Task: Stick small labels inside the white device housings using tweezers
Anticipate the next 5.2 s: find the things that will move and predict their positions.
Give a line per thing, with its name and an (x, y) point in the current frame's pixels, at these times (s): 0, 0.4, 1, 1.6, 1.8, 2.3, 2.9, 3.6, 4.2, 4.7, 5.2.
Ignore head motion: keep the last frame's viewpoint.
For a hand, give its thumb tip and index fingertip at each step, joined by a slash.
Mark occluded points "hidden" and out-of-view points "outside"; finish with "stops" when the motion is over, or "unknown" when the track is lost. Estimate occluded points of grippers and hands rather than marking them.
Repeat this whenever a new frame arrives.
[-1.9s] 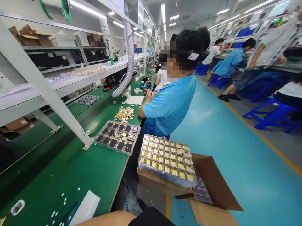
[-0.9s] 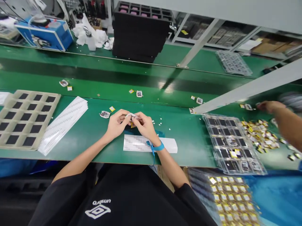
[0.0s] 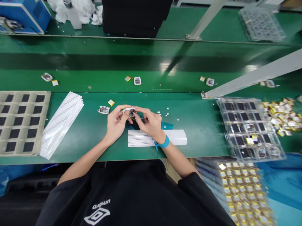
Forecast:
metal tweezers: (137, 119) (135, 122) (135, 120) (134, 118) (132, 120) (143, 110) (144, 112) (146, 113) (142, 112) (139, 118) (143, 111)
left hand: (132, 110)/(131, 108) (132, 110)/(133, 108) (131, 110)/(131, 106) (130, 109)/(131, 107) (128, 107)/(129, 107) (139, 114)/(138, 112) (137, 113)/(137, 112) (134, 113)/(135, 113) (138, 113)/(136, 114) (138, 113)/(135, 115) (137, 112)/(134, 110)
right hand: (135, 114)/(132, 110) (135, 114)/(129, 110) (134, 113)/(129, 111) (134, 113)/(128, 112) (132, 113)/(128, 114) (139, 108)/(136, 109) (138, 111)/(134, 109) (137, 110)/(134, 110) (137, 111)/(134, 112) (138, 112)/(132, 111) (141, 108)/(135, 102)

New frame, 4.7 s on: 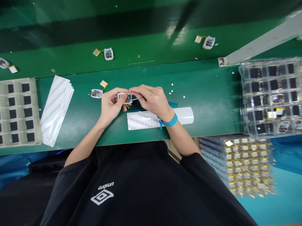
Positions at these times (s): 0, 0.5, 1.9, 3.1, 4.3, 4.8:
white device housing with yellow battery: (125, 98) (124, 98) (133, 102) (148, 127) (155, 130) (153, 128)
metal tweezers: (136, 99) (140, 91) hidden (196, 125) (187, 126) (183, 125)
left hand: (132, 92)/(130, 95) (132, 91)/(129, 90) (139, 103)/(136, 102) (150, 128)/(154, 125) (159, 137)/(158, 122) (157, 135)/(155, 120)
right hand: (134, 92)/(127, 91) (138, 86)/(130, 80) unknown

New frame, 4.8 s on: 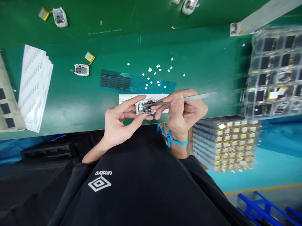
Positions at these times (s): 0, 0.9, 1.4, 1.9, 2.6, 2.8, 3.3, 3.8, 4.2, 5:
white device housing with yellow battery: (146, 107) (136, 107) (121, 88) (122, 94) (112, 85) (114, 87) (118, 93) (119, 91) (118, 86) (10, 16)
metal tweezers: (180, 100) (196, 96) (147, 82) (150, 74) (141, 108) (143, 111) (146, 119) (148, 117) (155, 116) (153, 121)
left hand: (149, 114)/(148, 97) (134, 107)/(136, 99) (119, 89)/(124, 88) (121, 93)/(126, 94) (117, 86)/(111, 91) (117, 89)/(112, 94) (127, 93)/(117, 99) (130, 91)/(122, 94) (129, 91)/(123, 87) (39, 9)/(22, 24)
right hand: (175, 95)/(162, 102) (190, 92)/(170, 88) (140, 82)/(132, 79) (146, 76)/(135, 68) (139, 107)/(124, 107) (141, 107)/(126, 109) (145, 114)/(128, 116) (143, 114)/(127, 114) (148, 112)/(138, 109) (150, 116)/(146, 114)

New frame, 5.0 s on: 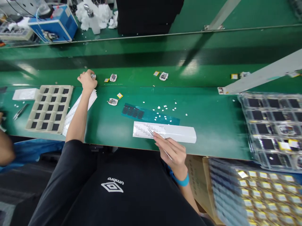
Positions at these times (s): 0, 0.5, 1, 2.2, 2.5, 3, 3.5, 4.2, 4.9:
white device housing with yellow battery: (93, 77) (104, 98) stops
white device housing with yellow battery: (164, 76) (164, 76) (163, 77) (139, 119) (138, 122) (141, 127) (140, 126) (143, 128) (146, 131)
metal tweezers: (159, 144) (182, 136) (197, 142) (152, 137) (153, 139) (159, 126) (165, 113) (155, 138) (156, 143)
left hand: (103, 73)/(93, 77) (137, 80)/(140, 80) (160, 77)/(160, 74) (141, 120)/(146, 115) (140, 122)/(145, 119) (146, 128)/(149, 126) (147, 128)/(146, 125) (146, 129)/(143, 124) (149, 129)/(144, 128)
right hand: (158, 140)/(154, 135) (179, 136)/(183, 132) (192, 143)/(200, 136) (147, 122)/(144, 119) (144, 124)/(142, 124) (150, 123)/(148, 124) (173, 113)/(167, 99) (154, 127)/(145, 122) (155, 132)/(150, 127)

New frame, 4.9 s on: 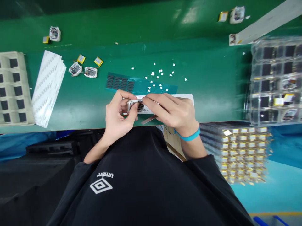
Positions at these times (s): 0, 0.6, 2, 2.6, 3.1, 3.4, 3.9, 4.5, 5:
white device housing with yellow battery: (137, 106) (146, 110) (150, 108) (150, 104) (159, 99) (156, 100) (151, 100) (130, 94) (131, 94)
metal tweezers: (150, 119) hidden (186, 98) (200, 96) (197, 93) (194, 93) (185, 95) (148, 84) (163, 67)
left hand: (141, 103)/(135, 102) (149, 107)/(144, 109) (151, 109)/(154, 108) (154, 103)/(154, 103) (165, 108)/(167, 92) (164, 108)/(165, 92) (155, 103)/(160, 93) (128, 95)/(133, 92) (129, 91)/(134, 93)
right hand: (149, 106)/(142, 100) (154, 104)/(147, 104) (180, 93)/(171, 97) (200, 90)/(184, 95) (188, 88)/(176, 95) (183, 89)/(173, 95) (172, 93)/(163, 98) (141, 84)/(136, 81) (154, 70)/(147, 61)

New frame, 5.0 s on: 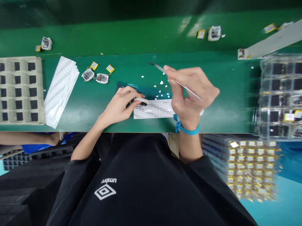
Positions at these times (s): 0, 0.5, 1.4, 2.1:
white device housing with yellow battery: (141, 102) (132, 92) (136, 96) (137, 95)
metal tweezers: (177, 81) (157, 118) (156, 122) (153, 116)
left hand: (140, 99)/(144, 100) (134, 90)/(131, 93) (138, 96)/(134, 95) (142, 94)/(135, 95)
right hand: (168, 83)/(162, 74) (150, 112)/(144, 111) (149, 117)/(140, 117) (154, 112)/(143, 108)

